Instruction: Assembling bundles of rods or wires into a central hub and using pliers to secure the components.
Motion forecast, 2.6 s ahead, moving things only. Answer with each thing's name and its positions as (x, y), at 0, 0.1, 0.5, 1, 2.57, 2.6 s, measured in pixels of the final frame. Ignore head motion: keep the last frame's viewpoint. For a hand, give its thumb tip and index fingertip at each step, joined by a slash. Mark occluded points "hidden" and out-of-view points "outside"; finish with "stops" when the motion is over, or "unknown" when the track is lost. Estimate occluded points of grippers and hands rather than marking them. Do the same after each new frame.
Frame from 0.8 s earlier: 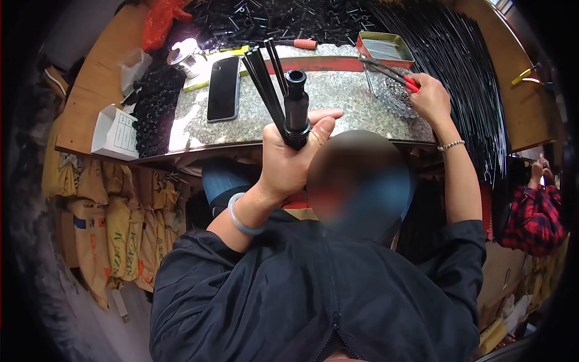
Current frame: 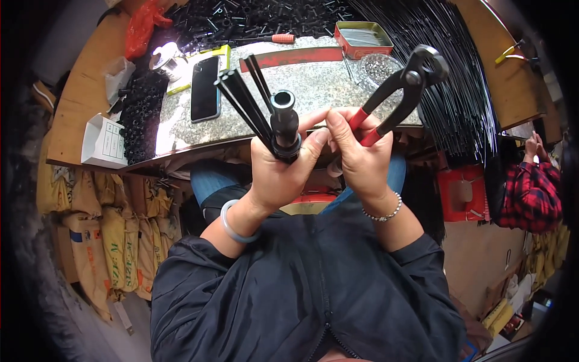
black rod bundle with cylindrical hub: (279, 133) (282, 132) (267, 130) (270, 129) stops
red-handled pliers: (393, 101) (393, 97) (383, 197) (323, 226) (337, 111) (331, 85)
left hand: (320, 137)/(324, 112) (319, 136)/(323, 111) (308, 128)/(313, 104) (310, 130)/(318, 112) (309, 137)/(313, 113) (308, 134)/(311, 112)
right hand: (330, 118)/(325, 119) (331, 116)/(323, 116) (314, 139)/(317, 130) (289, 154)/(296, 137) (300, 137)/(304, 120) (303, 133)/(306, 115)

